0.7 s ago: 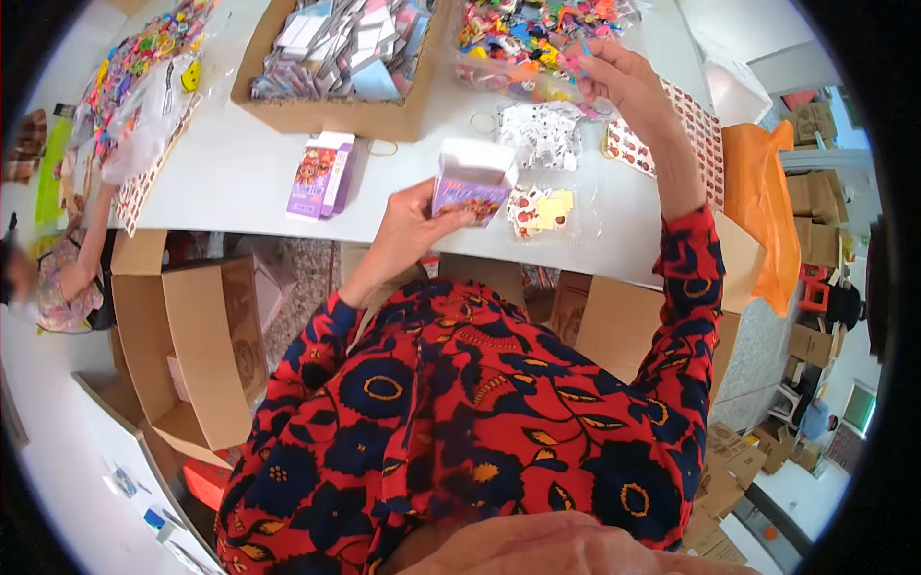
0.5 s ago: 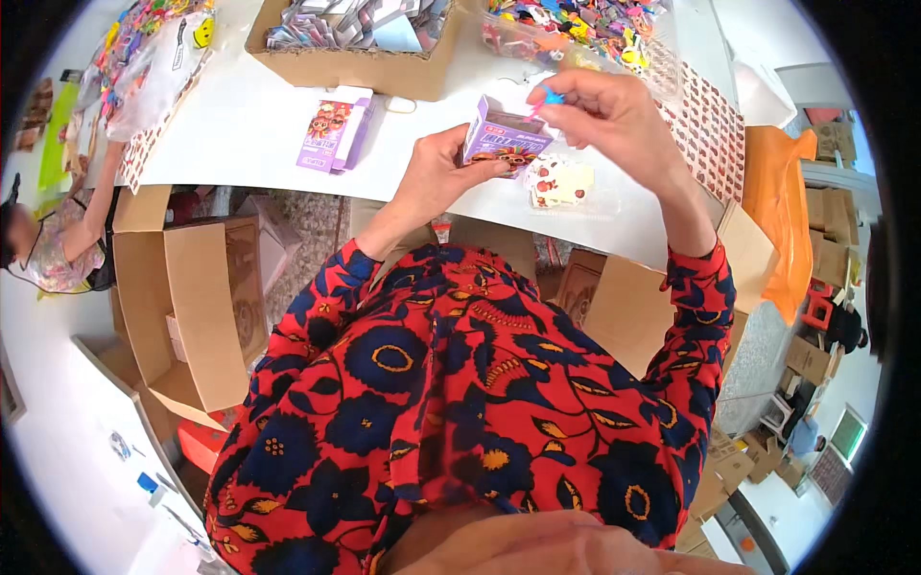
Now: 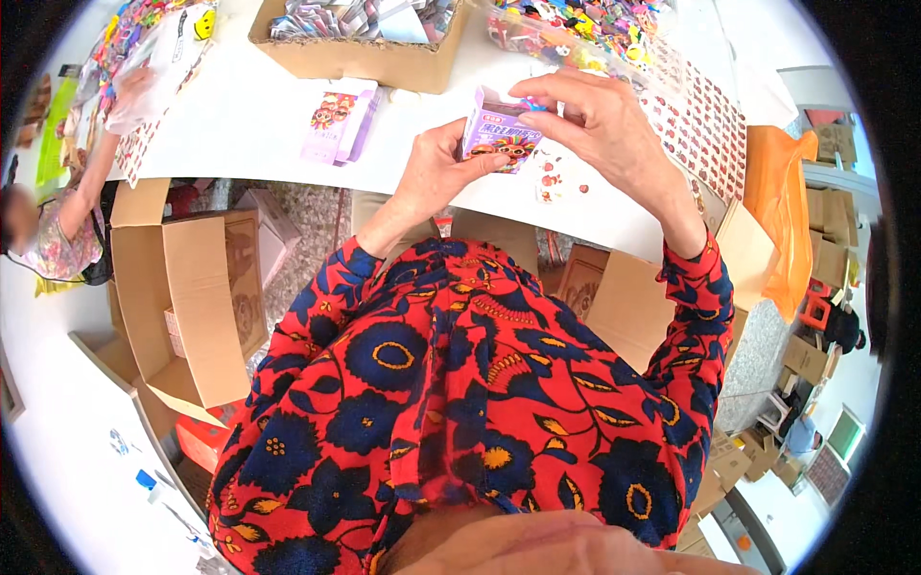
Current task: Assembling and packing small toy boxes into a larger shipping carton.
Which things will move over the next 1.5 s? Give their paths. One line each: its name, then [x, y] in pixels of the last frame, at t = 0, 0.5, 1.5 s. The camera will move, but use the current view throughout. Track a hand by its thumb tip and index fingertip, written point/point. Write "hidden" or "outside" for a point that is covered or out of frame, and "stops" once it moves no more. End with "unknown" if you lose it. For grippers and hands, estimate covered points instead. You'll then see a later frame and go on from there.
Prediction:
small blue and pink toy: [530, 103] [521, 113] [534, 126]
right hand: [531, 116]/[521, 90] [530, 120]/[527, 102] [536, 136]/[517, 117]

